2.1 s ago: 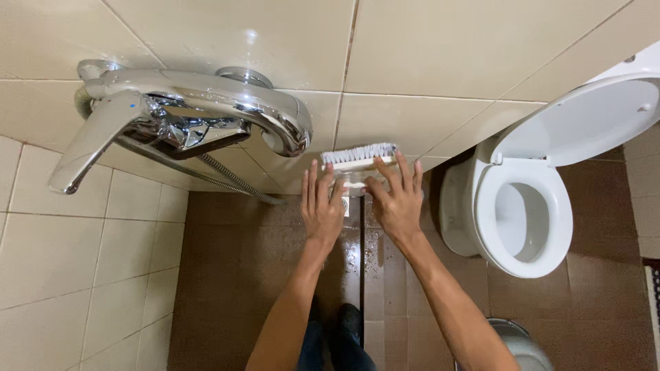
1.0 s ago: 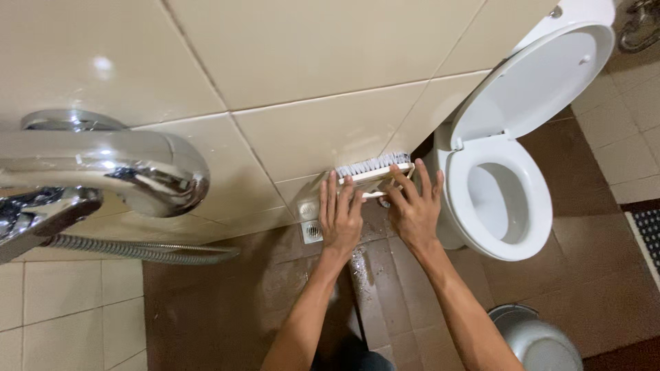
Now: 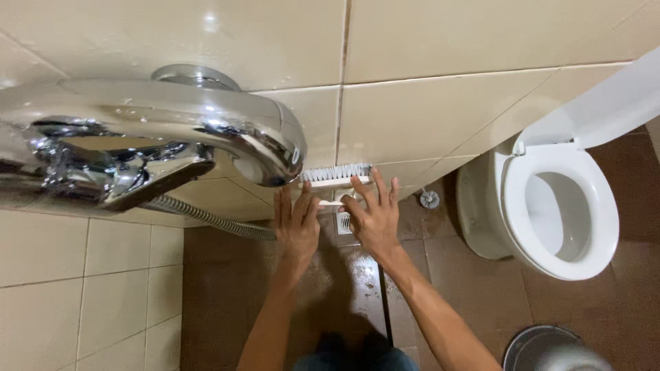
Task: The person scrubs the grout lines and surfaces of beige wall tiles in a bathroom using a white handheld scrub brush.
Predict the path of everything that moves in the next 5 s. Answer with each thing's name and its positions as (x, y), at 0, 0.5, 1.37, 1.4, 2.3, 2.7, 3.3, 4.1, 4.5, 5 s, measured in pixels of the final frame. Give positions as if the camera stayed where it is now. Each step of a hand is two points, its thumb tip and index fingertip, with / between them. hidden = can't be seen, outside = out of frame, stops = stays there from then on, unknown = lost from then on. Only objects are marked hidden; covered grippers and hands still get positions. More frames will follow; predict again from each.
white scrub brush: (336, 181) (424, 180) (336, 187) (333, 188) (427, 176) (353, 185) (367, 185) (394, 180) (339, 182) (397, 181)
left hand: (320, 200)/(312, 197) (403, 202)/(406, 197) (313, 215)/(315, 205) (305, 217)/(310, 206) (404, 201)/(405, 193) (332, 209)/(332, 202) (348, 206)/(348, 199) (374, 202)/(376, 192) (314, 198)/(317, 193) (371, 205)/(378, 197)
right hand: (341, 205)/(344, 201) (435, 205)/(437, 197) (348, 214)/(346, 207) (344, 214)/(341, 207) (438, 204)/(439, 195) (363, 211)/(362, 204) (377, 210)/(378, 203) (404, 204)/(404, 199) (347, 205)/(348, 202) (412, 205)/(410, 199)

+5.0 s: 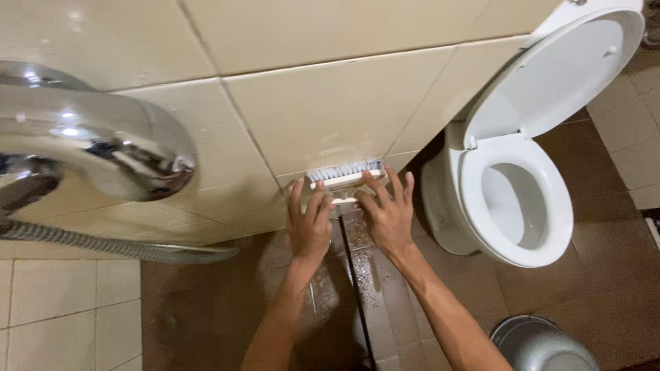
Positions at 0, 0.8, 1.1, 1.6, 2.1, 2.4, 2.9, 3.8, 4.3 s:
white scrub brush: (345, 179) (329, 186) (305, 182) (377, 158) (459, 63) outside hidden hidden hidden
left hand: (322, 207)/(328, 198) (310, 210)/(313, 206) (286, 208)/(285, 201) (353, 187)/(354, 174) (419, 112)/(417, 100) outside unknown
right hand: (363, 202)/(360, 197) (340, 210)/(338, 203) (317, 205)/(314, 199) (390, 185)/(393, 170) (481, 119)/(492, 92) outside unknown

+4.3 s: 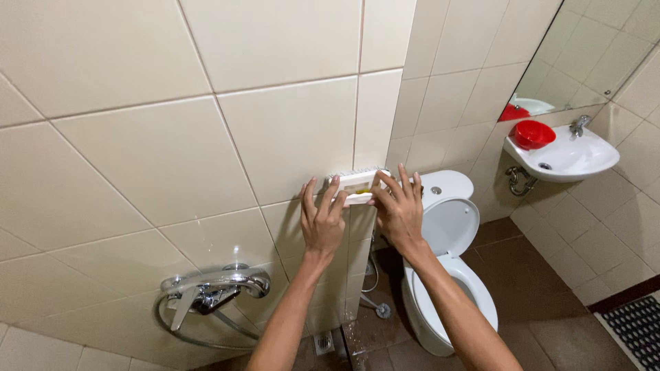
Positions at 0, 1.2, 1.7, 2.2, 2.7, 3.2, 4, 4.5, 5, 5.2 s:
white scrub brush: (357, 185) (236, 227) (321, 200) (373, 212) (326, 223) (233, 224) (283, 221) (356, 204) (314, 216) (286, 223)
left hand: (336, 202)/(344, 194) (217, 252)/(219, 240) (299, 223)/(303, 211) (360, 228)/(361, 220) (305, 240)/(306, 230) (203, 250)/(210, 235) (259, 240)/(269, 231) (352, 227)/(354, 212) (302, 242)/(309, 227) (276, 247)/(283, 234)
right hand: (373, 199)/(371, 191) (244, 242)/(241, 233) (333, 213)/(332, 208) (388, 227)/(388, 218) (337, 239)/(336, 230) (241, 242)/(243, 235) (290, 239)/(293, 231) (369, 227)/(367, 214) (328, 235)/(324, 226) (296, 243)/(297, 235)

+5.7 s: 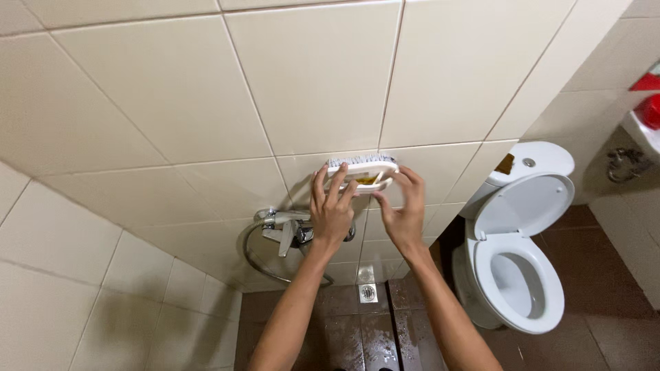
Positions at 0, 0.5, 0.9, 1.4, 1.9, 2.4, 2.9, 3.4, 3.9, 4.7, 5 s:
white scrub brush: (361, 173) (365, 173) (362, 172) (411, 165) (462, 160) (405, 164) (329, 173) (341, 172) (416, 167) (433, 168) (386, 169)
left hand: (344, 197)/(354, 186) (354, 194)/(340, 175) (330, 189)/(322, 178) (380, 186)/(373, 173) (429, 177)/(426, 165) (362, 186)/(363, 173) (289, 196)/(291, 183) (309, 193)/(305, 181) (381, 186)/(380, 174) (400, 185)/(397, 175) (348, 189)/(350, 178)
right hand: (377, 196)/(391, 175) (390, 181)/(404, 173) (388, 185)/(395, 173) (441, 175)/(444, 163) (494, 171)/(497, 158) (434, 174)/(440, 161) (351, 184)/(359, 171) (366, 183)/(375, 169) (446, 180)/(451, 167) (466, 179)/(468, 165) (413, 181)/(419, 168)

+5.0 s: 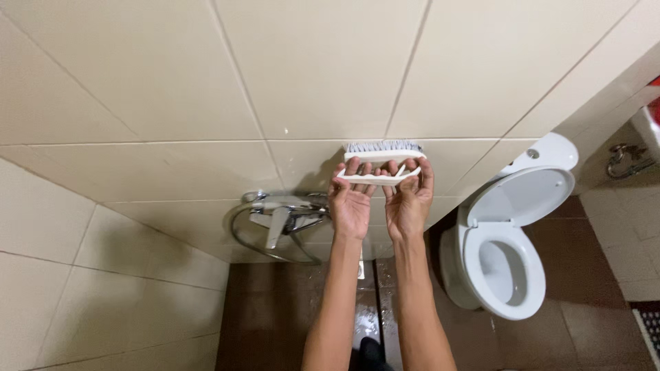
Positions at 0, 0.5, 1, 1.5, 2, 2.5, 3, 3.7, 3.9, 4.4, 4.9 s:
white scrub brush: (384, 159) (339, 160) (364, 160) (473, 158) (458, 160) (380, 160) (318, 162) (400, 160) (453, 159) (500, 169) (427, 176)
left hand: (341, 178)/(343, 165) (298, 179)/(299, 166) (324, 180)/(322, 167) (432, 178)/(433, 164) (416, 181)/(413, 166) (339, 181)/(337, 166) (277, 183)/(278, 169) (357, 177)/(358, 165) (409, 178)/(413, 164) (461, 185)/(464, 175) (389, 191)/(391, 182)
right hand: (412, 175)/(419, 159) (364, 178)/(374, 161) (393, 175)/(400, 159) (511, 174)/(514, 159) (493, 176)/(494, 161) (412, 177)/(417, 162) (345, 180)/(351, 164) (433, 176)/(435, 161) (489, 176)/(491, 160) (529, 185)/(538, 172) (455, 190)/(460, 178)

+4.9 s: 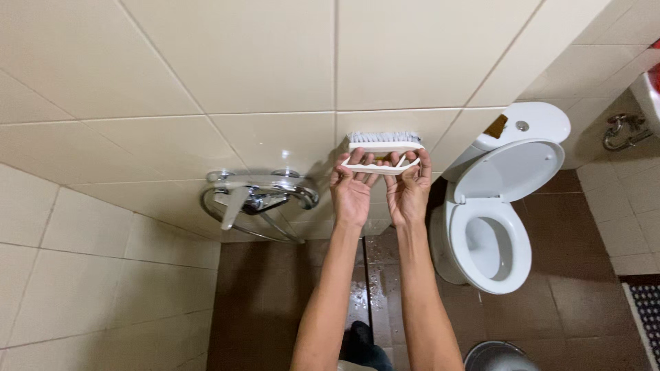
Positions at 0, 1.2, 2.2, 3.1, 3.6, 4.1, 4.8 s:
white scrub brush: (384, 149) (336, 151) (368, 172) (358, 173) (409, 175) (412, 175) (370, 187)
left hand: (344, 166)/(347, 155) (301, 168)/(300, 158) (332, 186)/(335, 179) (324, 188)/(325, 181) (380, 191)/(379, 184) (376, 191)/(381, 184) (373, 220)/(379, 193)
right hand: (413, 164)/(419, 150) (363, 164)/(369, 151) (390, 185)/(397, 173) (378, 187)/(387, 175) (432, 187)/(435, 178) (434, 185)/(439, 177) (381, 200)/(383, 187)

